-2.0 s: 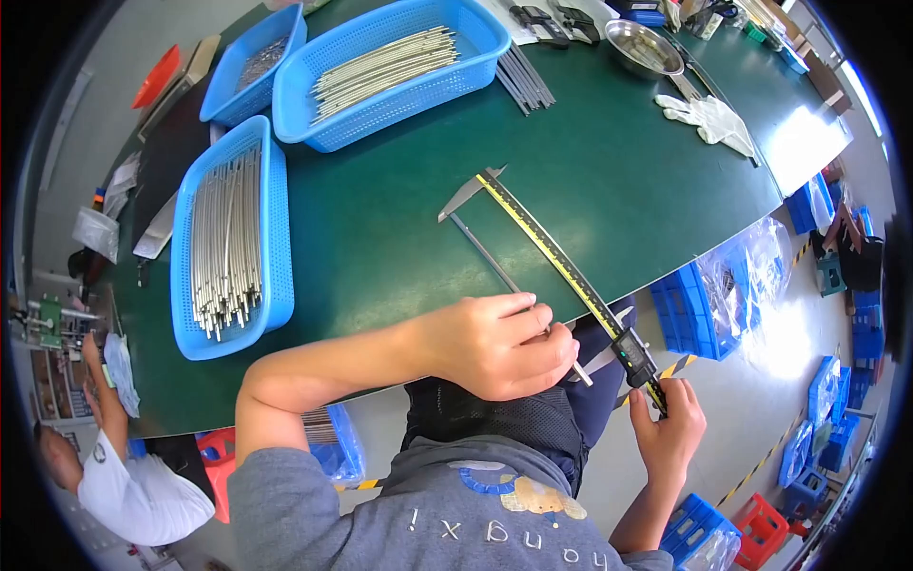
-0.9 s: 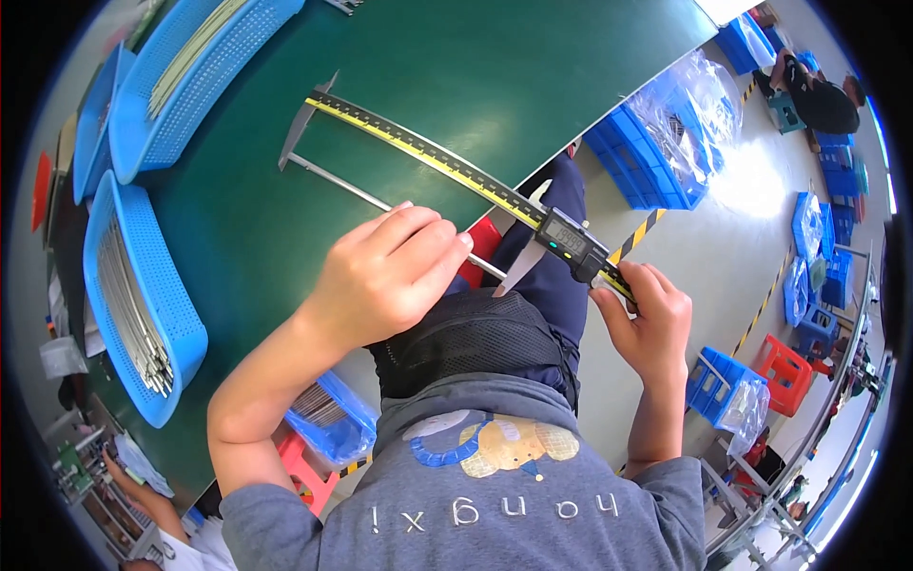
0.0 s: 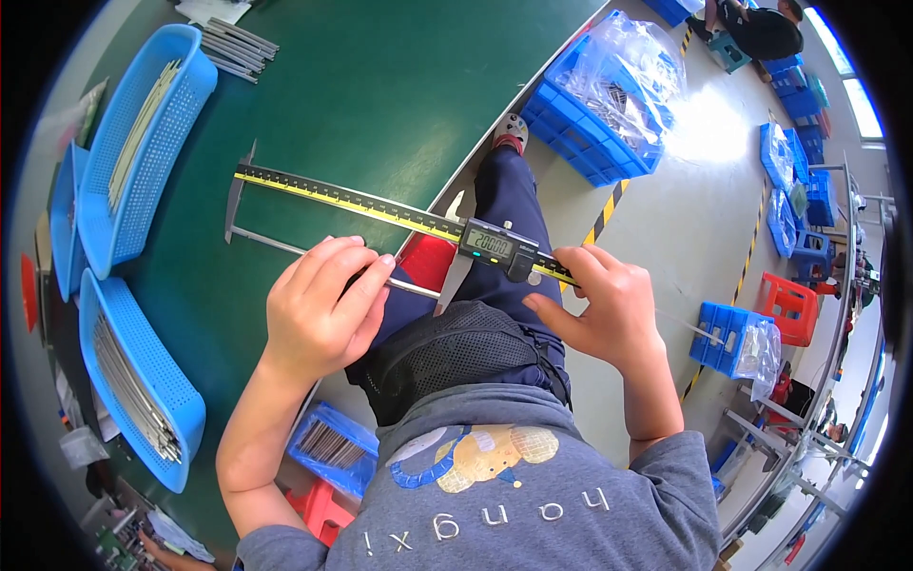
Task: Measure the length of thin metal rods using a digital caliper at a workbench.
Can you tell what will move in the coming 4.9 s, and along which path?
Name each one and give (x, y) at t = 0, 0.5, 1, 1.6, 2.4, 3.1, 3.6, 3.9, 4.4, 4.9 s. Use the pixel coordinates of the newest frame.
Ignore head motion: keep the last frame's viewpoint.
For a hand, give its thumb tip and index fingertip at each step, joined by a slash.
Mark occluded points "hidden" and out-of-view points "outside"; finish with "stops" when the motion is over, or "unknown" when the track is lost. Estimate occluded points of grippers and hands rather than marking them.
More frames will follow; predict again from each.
digital caliper: (404, 216) (421, 199) (405, 212) (403, 210) (403, 204) (430, 183) (435, 179) (434, 181) (414, 191) (421, 188)
thin metal rod: (331, 261) (263, 277) hidden hidden hidden hidden hidden hidden hidden hidden
thin metal rod: hidden hidden hidden hidden (146, 388) (359, 249) (346, 243) (351, 244) (331, 251) (341, 249)
left hand: (376, 285)/(388, 259) (272, 288)/(258, 274) (171, 143)/(171, 145) (127, 356)/(120, 356) (121, 364)/(112, 363) (386, 271)/(381, 264) (373, 265)/(371, 255) (372, 269)/(376, 252) (344, 263)/(345, 249) (347, 264)/(361, 248)
right hand: (539, 297)/(557, 263) (542, 286)/(566, 260) (527, 285)/(543, 246) (517, 276)/(541, 253) (526, 264)/(549, 243) (554, 257)/(573, 232) (565, 262)/(584, 237) (567, 266)/(588, 241) (549, 265)/(576, 246) (563, 272)/(580, 248)

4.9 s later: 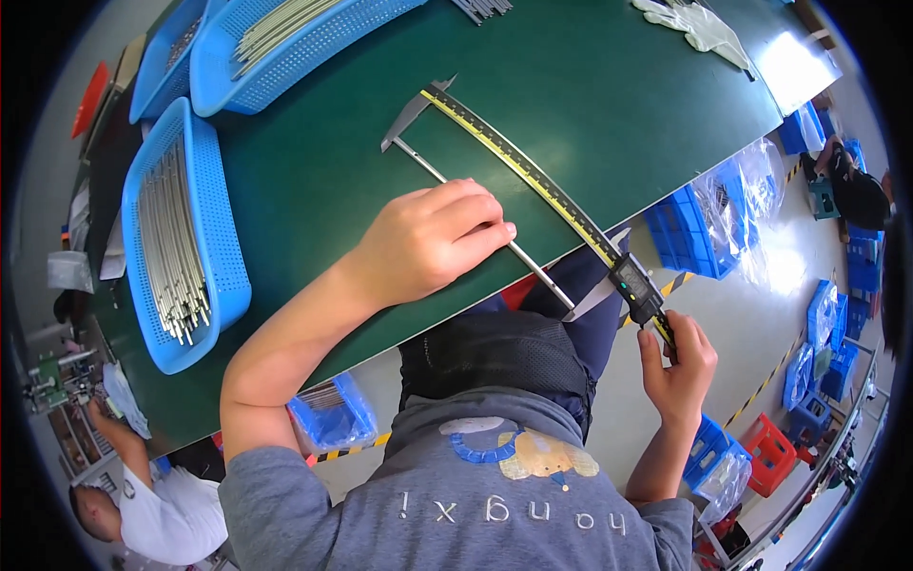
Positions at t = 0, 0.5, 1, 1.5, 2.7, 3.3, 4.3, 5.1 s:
digital caliper: (559, 201) (555, 202) (549, 207) (538, 214) (557, 210) (558, 201) (547, 210) (547, 224)
left hand: (482, 236)/(507, 230) (485, 235)/(494, 226) (467, 229)/(493, 222) (455, 228)/(489, 212) (488, 231)/(500, 220) (485, 228)/(497, 219) (461, 224)/(491, 205) (444, 253)/(482, 224)
right hand: (641, 333)/(664, 320) (637, 331)/(662, 321) (625, 330)/(656, 328) (609, 334)/(645, 327) (626, 333)/(652, 313) (638, 327)/(662, 316) (624, 323)/(654, 321) (617, 335)/(652, 325)

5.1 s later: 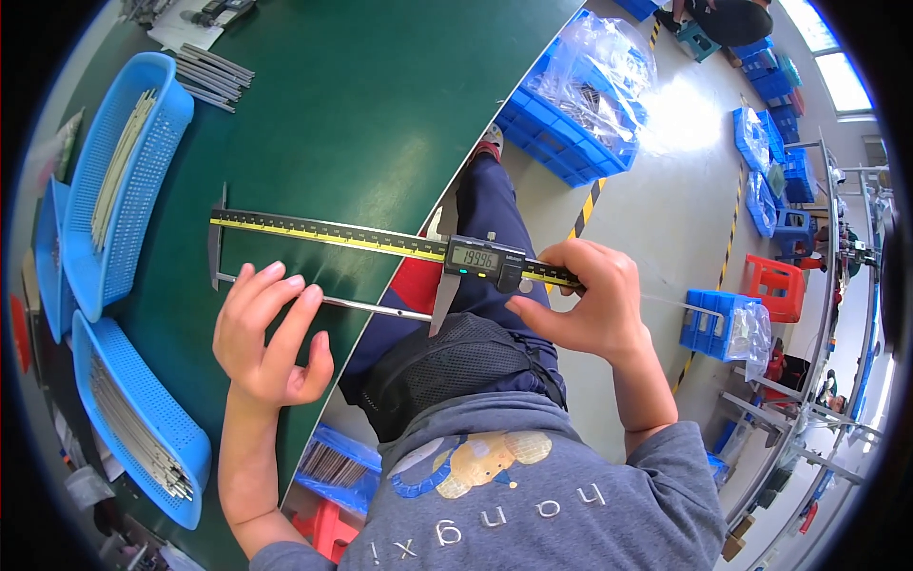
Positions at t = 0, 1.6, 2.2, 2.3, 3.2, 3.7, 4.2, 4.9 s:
digital caliper: (391, 243) (388, 218) (395, 238) (398, 235) (409, 196) (418, 183) (422, 191) (413, 199)
left hand: (310, 329)/(317, 291) (319, 287)/(323, 265) (319, 316)/(323, 274) (333, 315)/(340, 277) (145, 153)/(143, 154) (120, 388)/(112, 391) (84, 336)/(78, 336) (420, 312)/(422, 299)
right hand: (519, 302)/(549, 272) (530, 279)/(553, 252) (531, 303)/(547, 265) (533, 297)/(548, 264) (545, 263)/(558, 240) (547, 249)/(560, 224) (552, 254)/(567, 228) (549, 265)/(566, 236)

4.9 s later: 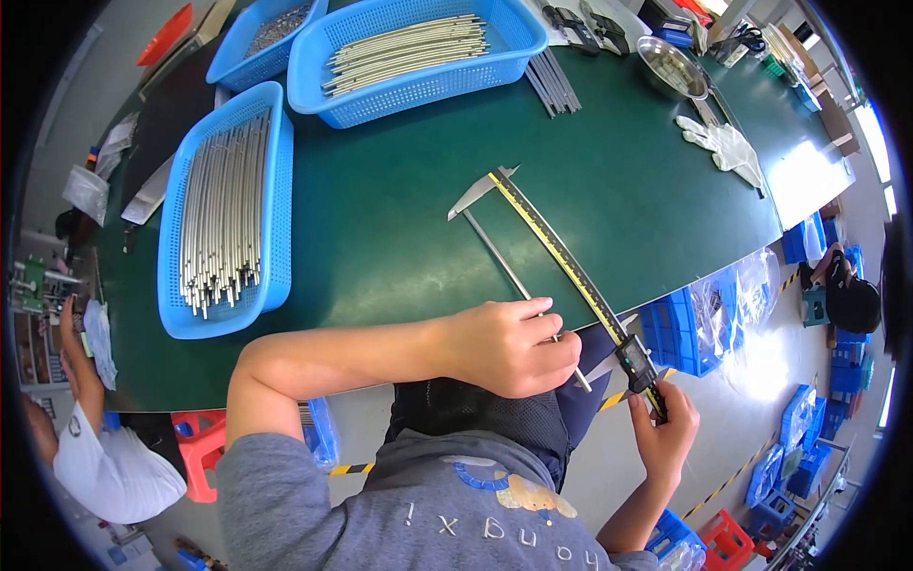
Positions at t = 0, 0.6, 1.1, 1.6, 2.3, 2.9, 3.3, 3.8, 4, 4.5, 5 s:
digital caliper: (582, 283) (581, 284) (576, 285) (577, 292) (578, 285) (572, 289) (562, 291) (572, 297) (582, 291) (596, 277) (601, 282)
thin metal rod: (529, 298) (526, 296) (515, 285) (517, 290) (520, 287) (516, 287) (512, 291) (525, 310) (473, 103) hidden hidden
left hand: (552, 362)/(563, 355) (549, 359)/(559, 347) (538, 338)/(558, 333) (536, 344)/(557, 338) (539, 347)/(558, 341) (527, 331)/(550, 329) (524, 334)/(550, 329) (531, 354)/(550, 349) (496, 129)/(512, 109) (401, 43)/(396, 39) (234, 175)/(221, 172)
right hand: (630, 399)/(654, 388) (628, 402)/(653, 391) (623, 402)/(646, 391) (620, 405)/(644, 398) (623, 404)/(648, 395) (618, 406)/(641, 398) (607, 402)/(633, 401) (616, 407)/(640, 398) (622, 403)/(645, 395) (634, 388)/(655, 378) (641, 390)/(660, 381)

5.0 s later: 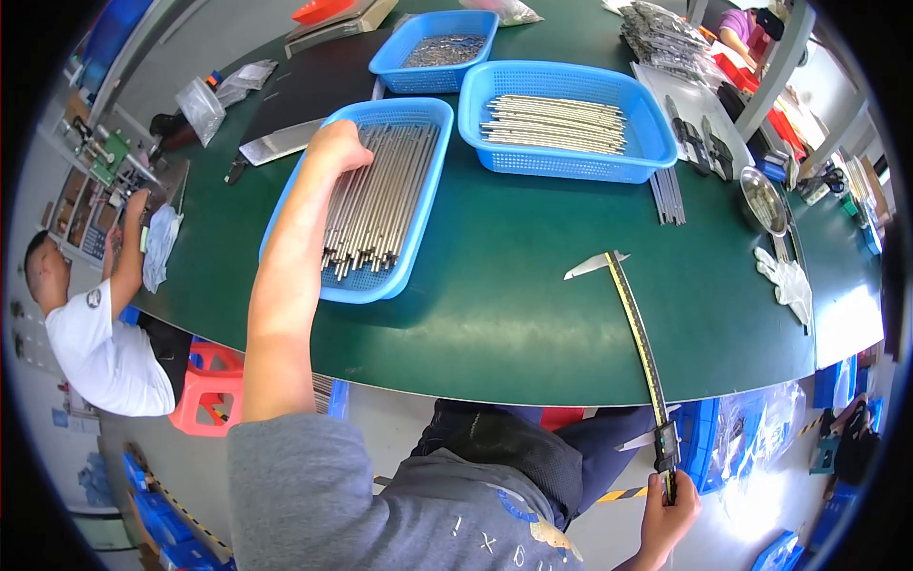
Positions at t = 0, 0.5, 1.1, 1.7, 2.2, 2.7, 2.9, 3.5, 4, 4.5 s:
digital caliper: (652, 374) (640, 371) (640, 371) (638, 369) (639, 374) (637, 370) (638, 370) (631, 372) stops
thin metal rod: hidden (603, 255) (601, 364) (595, 359) (595, 356) (593, 359) (596, 357) (592, 354) stops
left hand: (366, 162)/(353, 154) (581, 260)/(609, 259) (603, 411)/(604, 401) (587, 400)/(606, 399) (586, 395)/(603, 393) (584, 395)/(600, 394) (585, 395)/(602, 392) (585, 383)/(602, 382) (578, 371)/(606, 376) (579, 368)/(605, 372)
right hand: (655, 479)/(674, 475) (647, 480)/(668, 475) (645, 484)/(667, 474) (644, 483)/(668, 474) (642, 483)/(667, 474) (638, 487)/(663, 476) (639, 487)/(664, 477) (630, 481)/(656, 478) (621, 475)/(646, 479) (618, 479)/(648, 474)

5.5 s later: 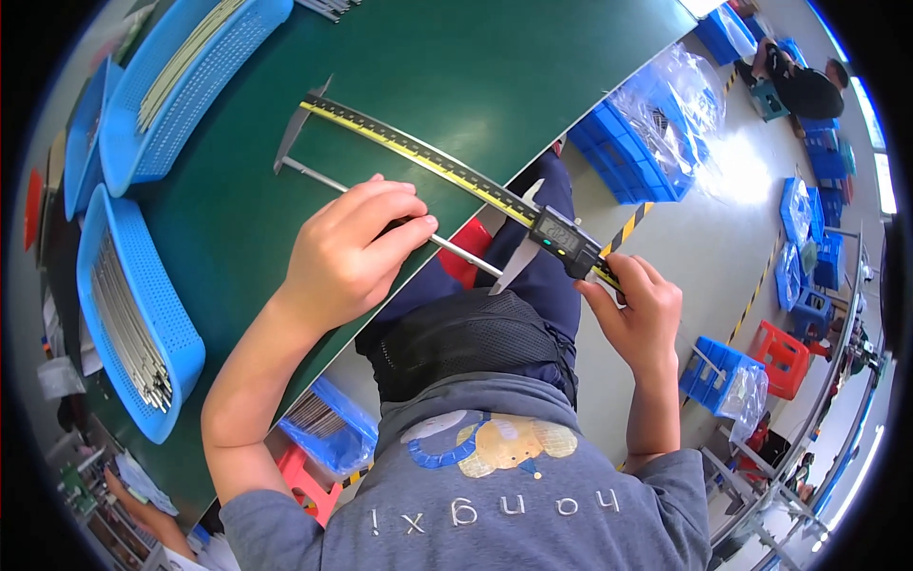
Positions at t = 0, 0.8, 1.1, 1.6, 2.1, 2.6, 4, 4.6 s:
digital caliper: (466, 178) (464, 193) (473, 167) (468, 153) (438, 148) (471, 148) (480, 165) (486, 166)
thin metal rod: (392, 216) (385, 223) (361, 199) outside outside (201, 79) hidden hidden
left hand: (408, 237)/(424, 226) (395, 239)/(406, 225) (376, 193)/(380, 180) outside outside (194, 100)/(193, 95) (414, 242)/(413, 231) (398, 234)/(403, 216)
right hand: (576, 286)/(604, 268) (563, 286)/(590, 269) (573, 243)/(597, 218) (541, 217)/(568, 191) (546, 208)/(558, 158) (594, 235)/(609, 190) (597, 264)/(614, 229) (601, 271)/(620, 237)

